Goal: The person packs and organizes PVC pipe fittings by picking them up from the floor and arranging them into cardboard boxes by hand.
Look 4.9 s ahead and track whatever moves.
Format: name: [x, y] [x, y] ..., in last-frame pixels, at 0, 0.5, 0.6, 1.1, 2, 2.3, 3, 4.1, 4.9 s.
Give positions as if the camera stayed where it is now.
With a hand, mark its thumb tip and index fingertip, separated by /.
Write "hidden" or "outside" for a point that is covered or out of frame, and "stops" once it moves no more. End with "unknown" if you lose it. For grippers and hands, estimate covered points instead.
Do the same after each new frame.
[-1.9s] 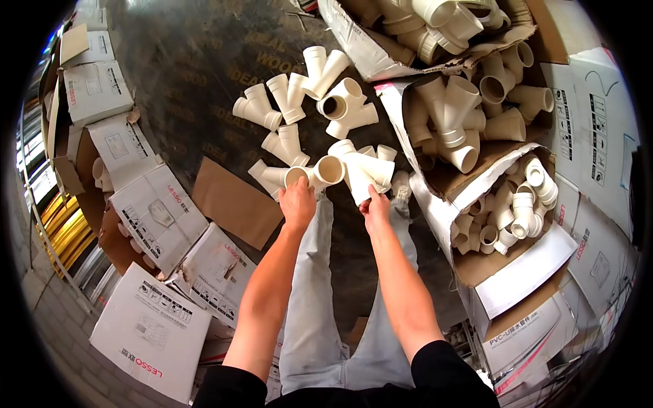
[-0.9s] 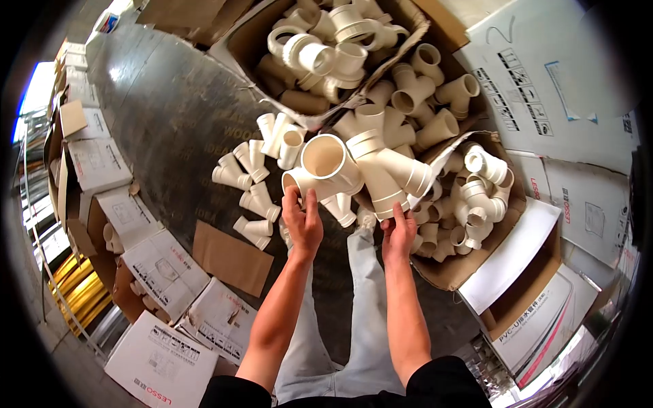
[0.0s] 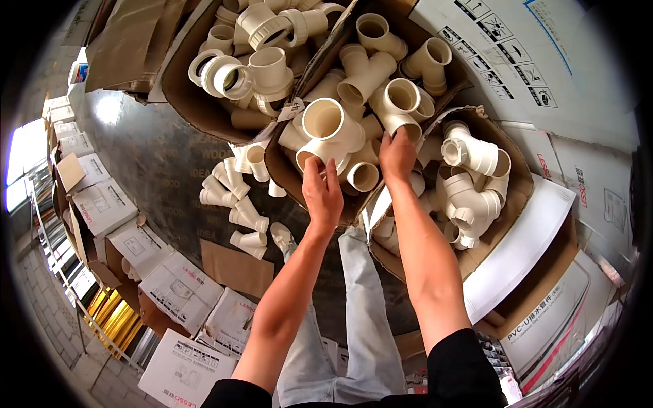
white PVC Y-fitting: [329, 133] [341, 136] [354, 142] [350, 151] [361, 148] stops
white PVC Y-fitting: [216, 194] [216, 194] [216, 194] [216, 194] [216, 194] [216, 194] [216, 194] [205, 217] [253, 187]
white PVC Y-fitting: [232, 178] [232, 178] [232, 178] [232, 178] [232, 178] [232, 178] [232, 178] [224, 199] [317, 191]
left hand: [331, 161]/[325, 166] [347, 162]/[339, 165] [363, 171]/[353, 171] [359, 185]/[354, 182] [267, 257]/[266, 255] [248, 251]/[248, 248] [239, 209]/[234, 205] [215, 226]/[207, 226] [238, 226]/[237, 204]
right hand: [385, 131]/[393, 135] [374, 190]/[390, 169] [360, 203]/[379, 177] [358, 213]/[367, 188] [285, 249]/[284, 244] [285, 228]/[289, 223] [245, 193]/[249, 195] [244, 202]/[242, 206] [362, 230]/[353, 228]

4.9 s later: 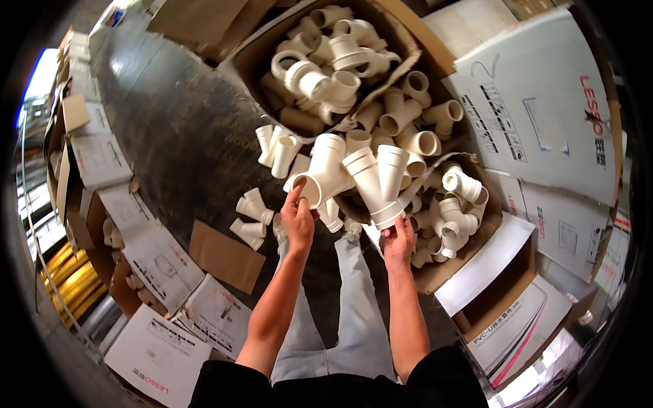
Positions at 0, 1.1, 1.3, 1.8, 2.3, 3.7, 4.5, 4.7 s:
white PVC Y-fitting: [321, 171] [403, 110] stops
white PVC Y-fitting: [377, 184] [453, 136] [448, 133] stops
white PVC Y-fitting: [330, 214] [330, 214] [330, 214] [330, 214] [330, 214] [280, 212] [245, 201] [247, 198]
left hand: [303, 198]/[305, 181] [380, 127]/[370, 123] [381, 142]/[372, 137] [370, 170]/[369, 170] [295, 233]/[294, 234] [262, 241]/[262, 240] [240, 228]/[230, 217] [237, 223]/[233, 208]
right hand: [400, 215]/[392, 214] [455, 151]/[448, 153] [450, 147]/[444, 149] [413, 191]/[407, 192] [336, 240]/[335, 239] [303, 222]/[304, 224] [268, 209]/[271, 208] [268, 206]/[270, 205]

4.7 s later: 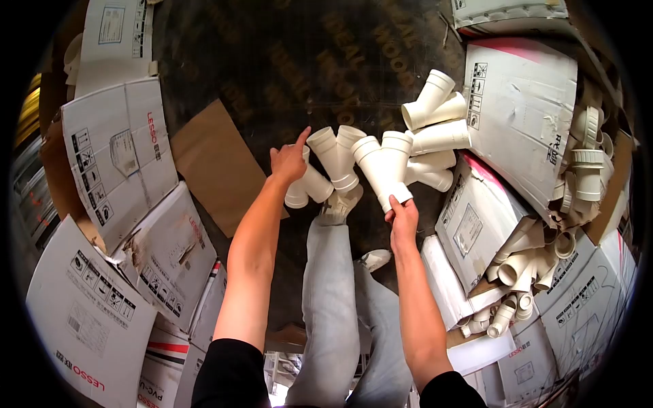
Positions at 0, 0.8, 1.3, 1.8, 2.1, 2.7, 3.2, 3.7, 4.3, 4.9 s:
white PVC Y-fitting: [385, 168] [434, 236] [503, 296] [550, 299] [562, 277] [568, 251] stops
white PVC Y-fitting: [306, 184] [343, 183] [461, 210] [554, 268] [564, 259] [566, 262] [545, 257] [518, 246] [516, 255] [516, 255]
white PVC Y-fitting: [337, 156] [357, 213] [433, 266] [527, 294] [533, 289] [538, 286] [528, 276] [534, 270] stops
left hand: [299, 162]/[307, 132] [327, 206]/[324, 198] [419, 257]/[415, 252] [523, 296]/[530, 280] [532, 288]/[536, 281] [536, 289]/[543, 274] [521, 276]/[516, 274] [497, 264]/[484, 259] [450, 223]/[447, 207] [466, 134]/[470, 118]
right hand: [391, 195]/[392, 192] [415, 267]/[415, 258] [476, 329]/[480, 313] [536, 322]/[536, 318] [555, 296]/[550, 292] [557, 281]/[553, 275] [527, 288]/[516, 289] [525, 309]/[528, 309] [471, 255]/[476, 248] [443, 174]/[450, 170]

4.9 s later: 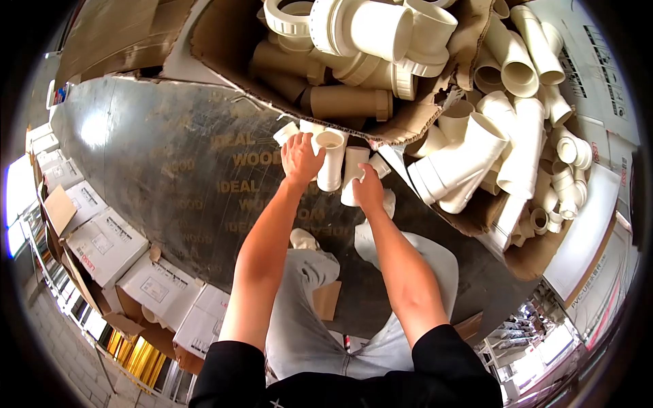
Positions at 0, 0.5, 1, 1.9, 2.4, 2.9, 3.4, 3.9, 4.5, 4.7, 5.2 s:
white PVC Y-fitting: [457, 163] [457, 163] [457, 163] [457, 163] [457, 163] [457, 163] [457, 163] [457, 163] [475, 176] [461, 178] [476, 178]
white PVC Y-fitting: [296, 136] [300, 163] [277, 208] [462, 171] [490, 98] [475, 98] [474, 89] [475, 102] stops
white PVC Y-fitting: [330, 158] [327, 162] [315, 196] [489, 240] [526, 160] [542, 157] [564, 156] [531, 238] [508, 229] stops
white PVC Y-fitting: [359, 171] [359, 181] [362, 203] [582, 210] [564, 92] [553, 94] stops
left hand: [322, 148]/[311, 136] [310, 143]/[308, 133] [297, 207]/[294, 204] [430, 256]/[434, 239] [491, 142]/[487, 137] [492, 135]/[481, 132] [504, 115]/[485, 140] [488, 132]/[472, 155] [466, 172]/[457, 185] [466, 211]/[452, 211] [477, 232]/[463, 230]
right hand: [355, 180]/[360, 166] [354, 165]/[355, 156] [346, 221]/[351, 218] [580, 265]/[576, 275] [583, 132]/[578, 141] [586, 133]/[573, 122] [566, 156]/[588, 164] [554, 231]/[550, 240] [507, 215]/[517, 234] [510, 225]/[509, 237] [531, 237]/[548, 239]

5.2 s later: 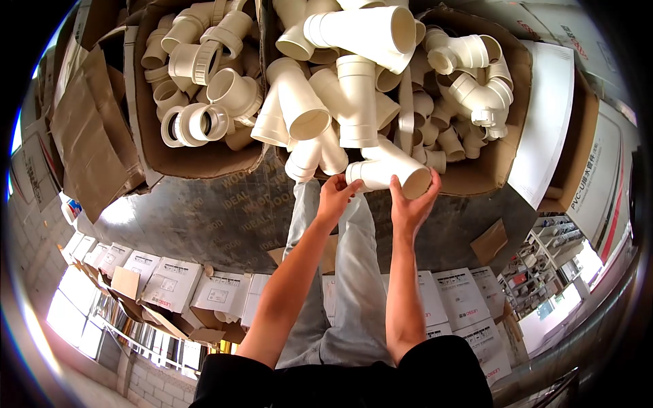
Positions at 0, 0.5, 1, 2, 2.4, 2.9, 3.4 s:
white PVC Y-fitting: [388, 170] [368, 191] [380, 186] [366, 166] stops
left hand: [358, 181]/[352, 182] [358, 234]/[362, 229] [347, 220]/[349, 221] [324, 168]/[289, 150] [339, 164]/[293, 141] [333, 169]/[291, 136] [330, 172]/[292, 143]
right hand: [394, 176]/[430, 167] [412, 204]/[402, 198] [410, 205]/[417, 191] [343, 185]/[383, 162] [340, 181]/[388, 161] unknown

